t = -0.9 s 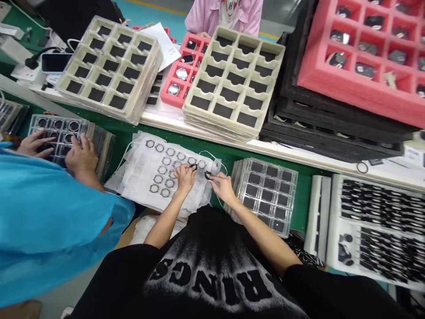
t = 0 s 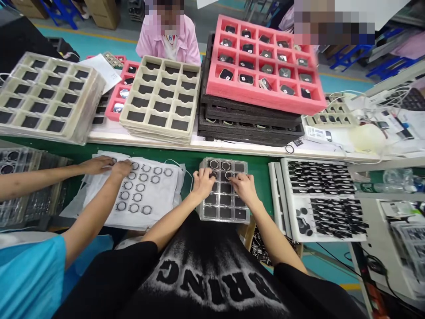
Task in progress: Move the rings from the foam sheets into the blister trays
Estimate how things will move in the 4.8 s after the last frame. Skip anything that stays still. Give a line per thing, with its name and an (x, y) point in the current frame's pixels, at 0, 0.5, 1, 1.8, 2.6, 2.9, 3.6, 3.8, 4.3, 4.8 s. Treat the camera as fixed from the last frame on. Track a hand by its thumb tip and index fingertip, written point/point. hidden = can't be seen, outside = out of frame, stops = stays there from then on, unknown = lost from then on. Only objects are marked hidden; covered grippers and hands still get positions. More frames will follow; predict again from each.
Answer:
black ring: hidden hidden hidden (159, 175) (147, 213) (147, 213) (192, 189) (212, 187) stops
black ring: hidden hidden hidden (169, 177) (215, 188) (228, 189) stops
black ring: hidden hidden hidden hidden hidden hidden (191, 191) (195, 193) (204, 196) (213, 200)
left hand: (215, 178)/(213, 180) (215, 185)/(216, 179) (166, 178)/(159, 171) (161, 176)/(160, 175) (152, 217)/(150, 217) (138, 216)/(138, 218) (194, 194)/(191, 194) (219, 190)/(215, 191) (216, 191)/(211, 193) (235, 205)/(229, 207)
right hand: (231, 179)/(228, 177) (228, 183)/(226, 179) (193, 196)/(189, 192) (170, 180)/(169, 180) (212, 191)/(212, 191) (229, 193)/(227, 192) (232, 196)/(228, 191) (232, 203)/(227, 199) (236, 207)/(230, 204) (245, 205)/(239, 200)

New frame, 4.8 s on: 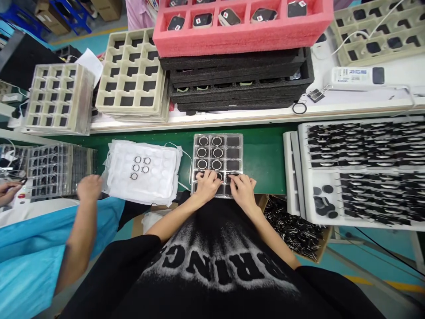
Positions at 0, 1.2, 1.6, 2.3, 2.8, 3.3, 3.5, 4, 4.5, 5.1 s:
black ring: hidden hidden (137, 180) (137, 164) (128, 159) (177, 178) (197, 186) (200, 188) stops
black ring: hidden hidden (148, 172) (151, 164) (148, 160) (203, 175) (218, 188) (215, 190) hidden hidden
left hand: (222, 181)/(219, 183) (151, 181)/(152, 177) (138, 181)/(139, 181) (138, 168)/(137, 169) (82, 131)/(102, 135) unknown
right hand: (233, 180)/(228, 176) (196, 187)/(193, 182) (148, 179)/(147, 176) (149, 166)/(151, 167) (145, 159)/(147, 161) (200, 180)/(199, 180) (217, 193)/(217, 192) (218, 193)/(218, 196) (238, 196)/(235, 196) (244, 193)/(238, 188)

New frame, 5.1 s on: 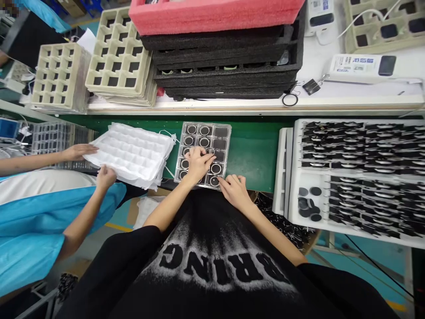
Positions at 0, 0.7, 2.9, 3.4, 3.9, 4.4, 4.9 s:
black ring: hidden hidden (168, 148) (161, 150) (219, 144) stops
black ring: hidden hidden hidden (161, 151) (184, 144) (215, 135) (220, 130)
left hand: (214, 158)/(212, 158) (217, 164)/(218, 160) (167, 150)/(164, 148) (160, 148)/(160, 148) (219, 143)/(218, 145) (215, 137)/(217, 136) (219, 136)/(224, 124)
right hand: (221, 184)/(218, 178) (216, 190)/(215, 187) unknown

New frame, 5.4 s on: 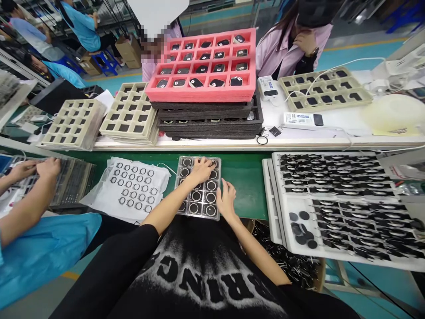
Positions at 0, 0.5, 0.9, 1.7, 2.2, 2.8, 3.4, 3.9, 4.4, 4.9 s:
beige blister tray: (130, 110) (130, 110) (130, 110) (127, 112) (122, 108) (107, 99) (95, 90) (59, 104) (180, 198) (198, 187)
left hand: (209, 171)/(216, 169) (213, 166)/(214, 165) (206, 168)/(209, 163) (144, 129)/(142, 132) (129, 118)/(127, 129) (112, 109)/(109, 121) (76, 81)/(70, 98) (92, 145)/(97, 161) (158, 208)/(155, 197) (180, 198)/(176, 187)
right hand: (218, 188)/(220, 180) (207, 181)/(207, 180) (210, 185)/(207, 178) (146, 153)/(155, 131) (144, 156)/(145, 134) (111, 113)/(119, 125) (127, 124)/(128, 126) (136, 138)/(142, 140) (196, 204)/(196, 195) (216, 194)/(222, 185)

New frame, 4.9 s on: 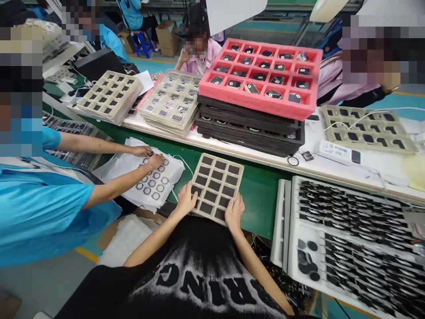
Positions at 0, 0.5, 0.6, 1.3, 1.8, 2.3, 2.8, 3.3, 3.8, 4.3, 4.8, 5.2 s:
black ring: hidden hidden hidden (156, 203) (149, 195) (155, 194) (206, 163) stops
black ring: hidden hidden hidden (161, 192) (165, 185) (165, 182) (220, 165) stops
black ring: hidden hidden hidden hidden hidden (153, 196) (177, 183) (204, 168) (205, 172) stops
black ring: hidden hidden hidden hidden hidden (166, 184) (221, 168) (220, 176) stops
black ring: hidden hidden hidden hidden hidden hidden hidden hidden hidden hidden (154, 190) (150, 177)
black ring: hidden hidden hidden hidden hidden hidden hidden hidden hidden hidden (157, 181) (161, 172)
left hand: (195, 193)/(192, 182) (159, 195)/(162, 193) (154, 200)/(157, 198) (157, 205)/(155, 204) (151, 198)/(151, 198) (154, 195)/(155, 196) (206, 167)/(203, 166) (207, 167)/(205, 169) (204, 179)/(208, 173) (168, 181)/(169, 176) (154, 194)/(154, 193) (152, 180)/(152, 182)
right hand: (233, 200)/(238, 193) (182, 196)/(180, 188) (166, 196)/(163, 194) (161, 195)/(162, 195) (165, 188)/(166, 187) (163, 184)/(164, 185) (220, 170)/(221, 170) (220, 176)/(219, 176) (218, 182)/(220, 179) (174, 177)/(175, 176) (156, 184)/(157, 185) (160, 175)/(162, 177)

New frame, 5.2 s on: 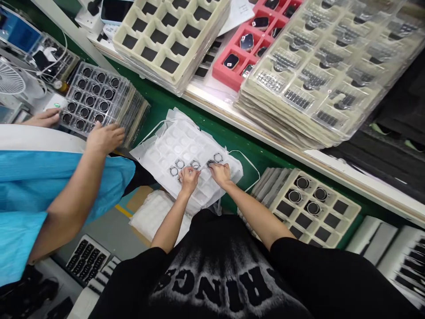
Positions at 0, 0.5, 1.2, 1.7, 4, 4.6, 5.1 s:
black ring: (195, 167) (194, 164) (294, 207) (286, 206) stops
black ring: (211, 164) (215, 159) (314, 219) (306, 218) stops
black ring: hidden (193, 166) (298, 211) (290, 213) hidden hidden (287, 224)
black ring: hidden (218, 159) (318, 223) (316, 227) hidden hidden (310, 241)
black ring: hidden hidden hidden hidden (181, 171) (227, 197) (277, 226)
black ring: (218, 158) (218, 158) (218, 158) (218, 158) (217, 161) (230, 159) (311, 258)
left hand: (198, 173)/(197, 174) (197, 167)/(197, 167) (288, 209)/(285, 206) (290, 217)/(285, 215) (189, 92)/(190, 90) unknown
right hand: (211, 169)/(210, 171) (216, 166)/(213, 166) (315, 228)/(305, 221) (316, 234)/(304, 226) (218, 166)/(217, 164) (228, 164)/(226, 164) (309, 264)/(302, 260)

